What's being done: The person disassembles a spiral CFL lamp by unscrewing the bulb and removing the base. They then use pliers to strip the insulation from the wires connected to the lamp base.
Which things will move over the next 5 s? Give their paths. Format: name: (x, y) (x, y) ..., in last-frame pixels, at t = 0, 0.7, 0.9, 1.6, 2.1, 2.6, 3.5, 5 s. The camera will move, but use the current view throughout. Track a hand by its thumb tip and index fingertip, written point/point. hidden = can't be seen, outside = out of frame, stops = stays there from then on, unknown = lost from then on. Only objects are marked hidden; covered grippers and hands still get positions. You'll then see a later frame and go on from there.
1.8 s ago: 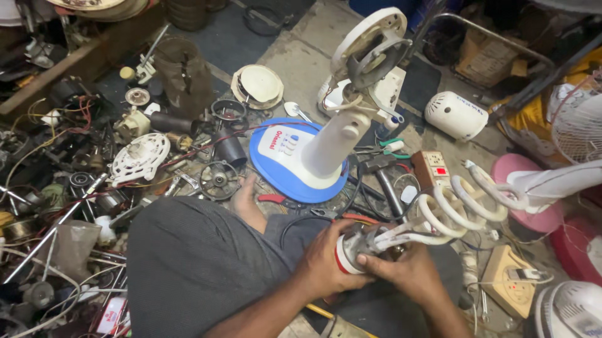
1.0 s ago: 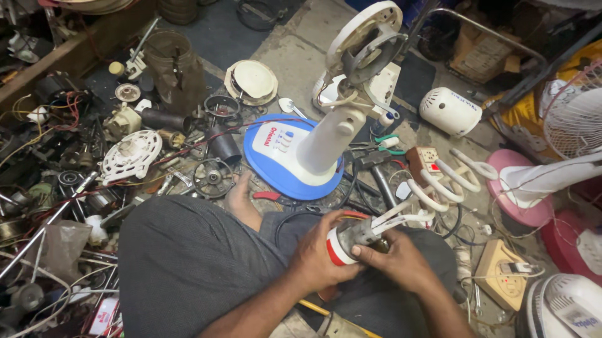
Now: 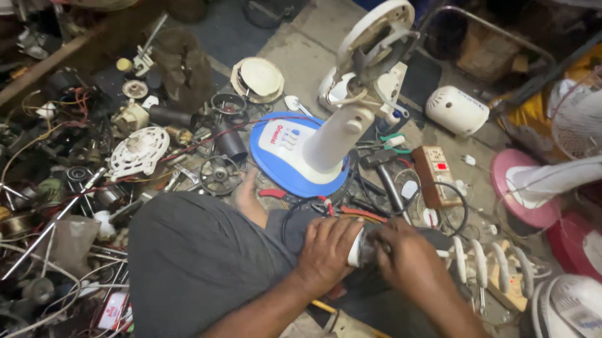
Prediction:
white spiral coil element: (453, 259) (448, 259) (457, 258) (428, 177) (437, 196) (458, 227) (446, 194) (444, 193)
red plastic base housing: (343, 246) (342, 241) (343, 241) (348, 242) (344, 224) (355, 233) (350, 230) (349, 229)
yellow-handled screwdriver: (384, 248) (466, 197) (426, 266) (429, 225) (416, 263) (417, 271) (414, 233) (412, 235)
left hand: (354, 263)/(359, 221) (354, 266)/(359, 225) (359, 265)/(360, 226) (371, 257)/(346, 198) (354, 239)/(344, 204) (362, 258)/(377, 211) (364, 243)/(358, 199) (363, 241)/(357, 198)
right hand: (373, 250)/(370, 242) (504, 210)/(497, 197) (435, 287)/(440, 258) (402, 215)/(402, 219) (426, 248)/(407, 244) (429, 277)/(432, 260) (432, 235)/(435, 230) (427, 233)/(437, 228)

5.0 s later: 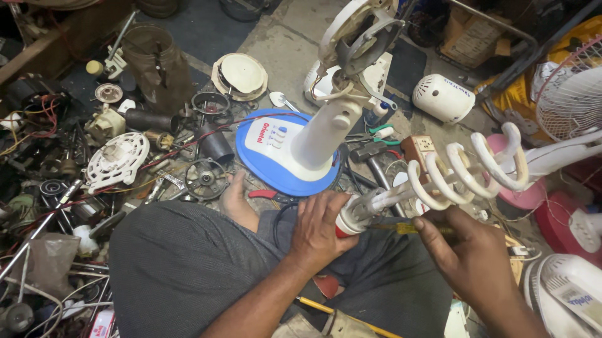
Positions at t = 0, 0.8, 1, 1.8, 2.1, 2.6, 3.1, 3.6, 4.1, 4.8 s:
white spiral coil element: (435, 182) (435, 183) (435, 184) (442, 186) (442, 182) (436, 176) (433, 172) (432, 176) (436, 171) (419, 169)
red plastic base housing: (340, 225) (342, 227) (342, 227) (341, 226) (343, 226) (343, 226) (342, 225) (342, 226) (344, 226) (345, 238)
yellow-handled screwdriver: (404, 227) (406, 221) (408, 219) (421, 223) (391, 230) (392, 229) (388, 227) (388, 229) (417, 218) (421, 214)
left hand: (355, 236)/(346, 193) (357, 239)/(348, 195) (355, 239)/(347, 195) (354, 240)/(349, 195) (356, 241)/(348, 193) (357, 240)/(341, 188) (358, 237)/(341, 189) (356, 237)/(341, 190) (357, 238)/(345, 192) (363, 245)/(351, 199)
right hand: (419, 225)/(429, 219) (418, 209)/(428, 199) (424, 209)/(428, 207) (397, 224)/(402, 207) (370, 230)/(373, 220) (370, 228)/(371, 219) (371, 228)/(373, 222) (369, 227)/(373, 221) (398, 210)/(400, 205) (392, 212)/(389, 187)

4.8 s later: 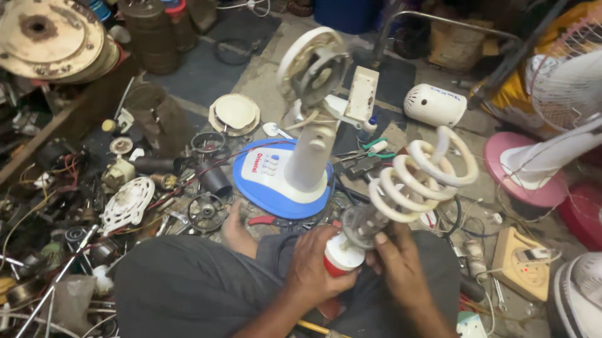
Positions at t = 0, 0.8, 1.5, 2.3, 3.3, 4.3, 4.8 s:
white spiral coil element: (400, 192) (402, 182) (412, 158) (415, 185) (450, 178) (445, 183) (403, 171)
red plastic base housing: (335, 266) (345, 256) (341, 262) (340, 264) (357, 250) (340, 242) (350, 242)
yellow-handled screwdriver: (405, 237) (409, 231) (400, 236) (397, 244) (422, 238) (412, 243) (394, 226)
left hand: (354, 272)/(336, 227) (364, 271)/(343, 220) (348, 285)/(335, 234) (327, 281)/(333, 239) (320, 254)/(326, 238) (350, 267)/(324, 226) (355, 270)/(340, 229)
right hand: (378, 237)/(376, 212) (385, 215)/(382, 207) (418, 176)/(405, 182) (421, 187)/(413, 187) (452, 187)/(440, 191) (442, 192)/(429, 196) (403, 174)/(394, 178)

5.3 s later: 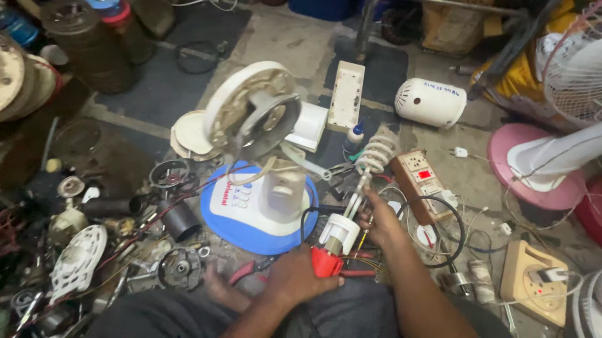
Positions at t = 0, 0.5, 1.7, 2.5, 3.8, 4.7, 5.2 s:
white spiral coil element: (362, 186) (346, 183) (316, 182) (315, 183) (312, 197) (323, 190) (323, 190)
red plastic base housing: (325, 263) (319, 259) (318, 254) (323, 251) (315, 256) (309, 258) (307, 261)
yellow-handled screwdriver: (363, 237) (352, 238) hidden hidden (343, 236) stops
left hand: (340, 285)/(310, 256) (327, 267)/(307, 251) (325, 259)/(307, 242) (325, 246)/(309, 240) (283, 268)/(279, 247) (284, 251)/(286, 247) (282, 265)/(289, 259)
right hand: (367, 189)/(361, 194) (350, 189)/(344, 196) (332, 192)/(331, 198) (341, 224)/(353, 220) (321, 255)/(312, 257) (312, 259)/(303, 261) (309, 263)/(304, 261)

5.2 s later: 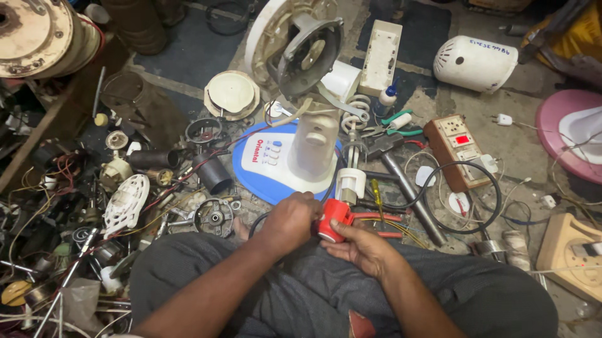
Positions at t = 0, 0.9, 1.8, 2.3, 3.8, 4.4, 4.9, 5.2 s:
red plastic base housing: (334, 221) (334, 220) (332, 221) (334, 223) (323, 227) (321, 229) (318, 224) hidden
left hand: (309, 221)/(316, 216) (307, 219)/(308, 217) (303, 214)/(300, 210) (313, 223)/(314, 215) (300, 232)/(301, 193) (303, 222)/(318, 207) (327, 233)/(313, 210) (329, 217)/(324, 210)
right hand: (336, 222)/(331, 220) (331, 225)/(333, 217) (327, 227)/(331, 216) (326, 228)/(327, 220) (312, 238)/(334, 215) (345, 210)/(343, 210) (349, 209)/(347, 207) (341, 215)/(339, 206)

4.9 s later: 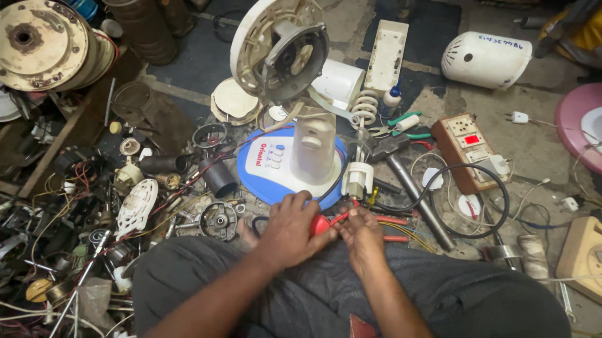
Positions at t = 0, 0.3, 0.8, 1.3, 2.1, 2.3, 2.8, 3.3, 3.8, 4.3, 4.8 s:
red plastic base housing: (318, 226) hidden hidden hidden hidden hidden hidden hidden (274, 214) stops
small red-handled cutting pliers: hidden (270, 232) (270, 232) (270, 232) (310, 230) (320, 230) (317, 237) (355, 224) (425, 309) (395, 331) (359, 239)
left hand: (327, 235)/(313, 212) (330, 218)/(326, 212) (319, 206)/(317, 210) (314, 208)/(317, 206) (319, 203)/(319, 200) (319, 202)/(320, 199) (319, 203)/(320, 198) (322, 207)/(324, 198) (316, 207)/(319, 205) (322, 210)/(326, 211) (323, 216)/(327, 212)
right hand: (353, 210)/(351, 208) (345, 216)/(344, 207) (442, 194)/(444, 185) (333, 292)/(332, 284) (320, 234)/(325, 226) (310, 239)/(318, 228) (318, 253)/(329, 236) (361, 240)/(364, 230) (435, 330)/(419, 290) (396, 327)/(391, 289) (357, 220)/(352, 220)

